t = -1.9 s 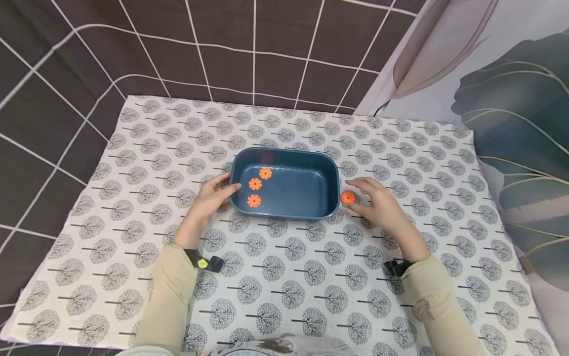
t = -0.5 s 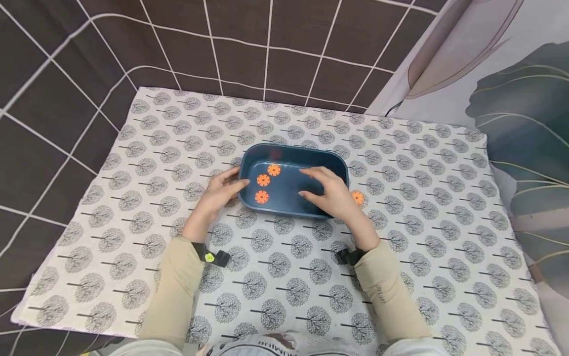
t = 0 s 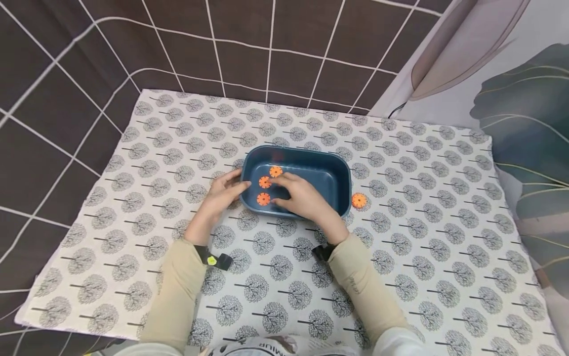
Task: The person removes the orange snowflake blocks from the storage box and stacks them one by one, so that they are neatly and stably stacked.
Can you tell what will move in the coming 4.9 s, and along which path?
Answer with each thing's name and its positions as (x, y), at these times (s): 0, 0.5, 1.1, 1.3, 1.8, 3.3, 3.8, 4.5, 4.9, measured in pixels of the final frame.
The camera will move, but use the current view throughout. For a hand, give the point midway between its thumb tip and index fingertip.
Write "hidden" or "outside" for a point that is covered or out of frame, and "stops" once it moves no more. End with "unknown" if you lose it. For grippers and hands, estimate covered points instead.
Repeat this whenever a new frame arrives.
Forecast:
orange snowflake block: (263, 199) (263, 199) (262, 199) (261, 200) (261, 201) (272, 196) (290, 199) (317, 196) (340, 192)
right hand: (273, 191) (260, 197) (260, 201) (261, 201) (262, 202) (271, 197) (289, 201) (317, 197) (341, 194)

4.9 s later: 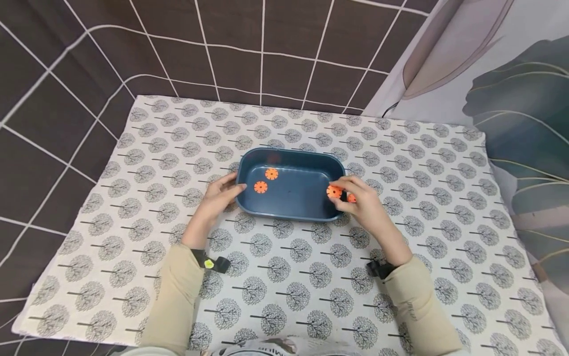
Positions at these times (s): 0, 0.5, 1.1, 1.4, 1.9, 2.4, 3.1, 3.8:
orange snowflake block: (334, 192) (352, 191) (356, 197) stops
right hand: (335, 194) (354, 191) (359, 198) (358, 200) (358, 200) (358, 197) (336, 176) (286, 176)

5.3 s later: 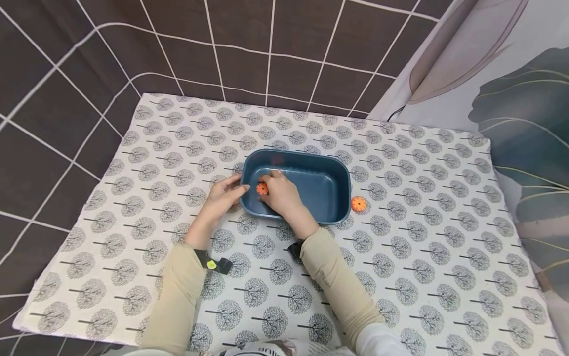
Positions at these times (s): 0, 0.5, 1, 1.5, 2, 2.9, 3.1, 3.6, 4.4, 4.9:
orange snowflake block: (262, 189) (262, 190) (264, 191) (262, 190) (262, 192) (262, 194) (268, 191) (306, 191) (341, 192) (364, 194)
right hand: (260, 189) (263, 189) (263, 190) (261, 191) (261, 195) (262, 196) (267, 194) (304, 192) (341, 194) (363, 196)

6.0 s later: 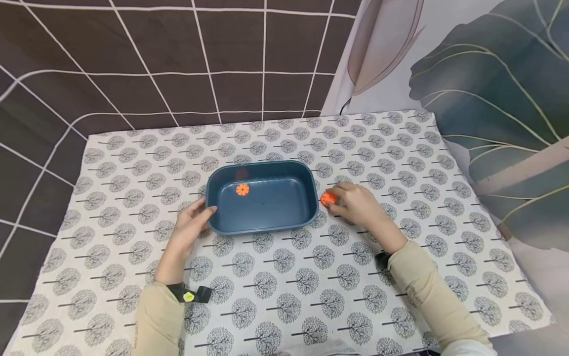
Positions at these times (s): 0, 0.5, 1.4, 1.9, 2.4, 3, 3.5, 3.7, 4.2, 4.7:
right hand: (331, 199) (331, 198) (331, 197) (331, 191) (324, 181) (288, 173) (259, 177) (249, 181) (239, 186) (239, 188)

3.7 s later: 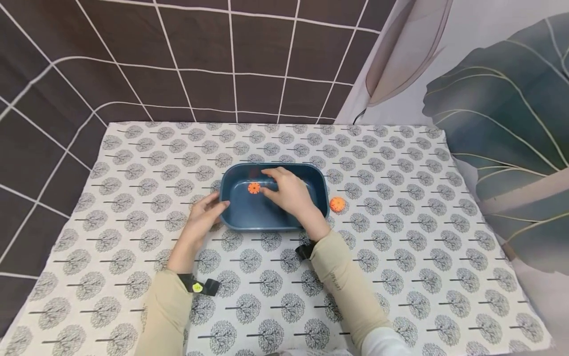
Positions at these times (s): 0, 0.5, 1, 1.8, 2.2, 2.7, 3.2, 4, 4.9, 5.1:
orange snowflake block: (254, 188) (254, 188) (253, 188) (253, 191) (254, 193) (252, 195) (251, 196) (268, 184) (333, 191) (337, 195)
right hand: (265, 180) (254, 185) (253, 187) (255, 190) (255, 193) (254, 194) (255, 199) (269, 185) (335, 192) (340, 197)

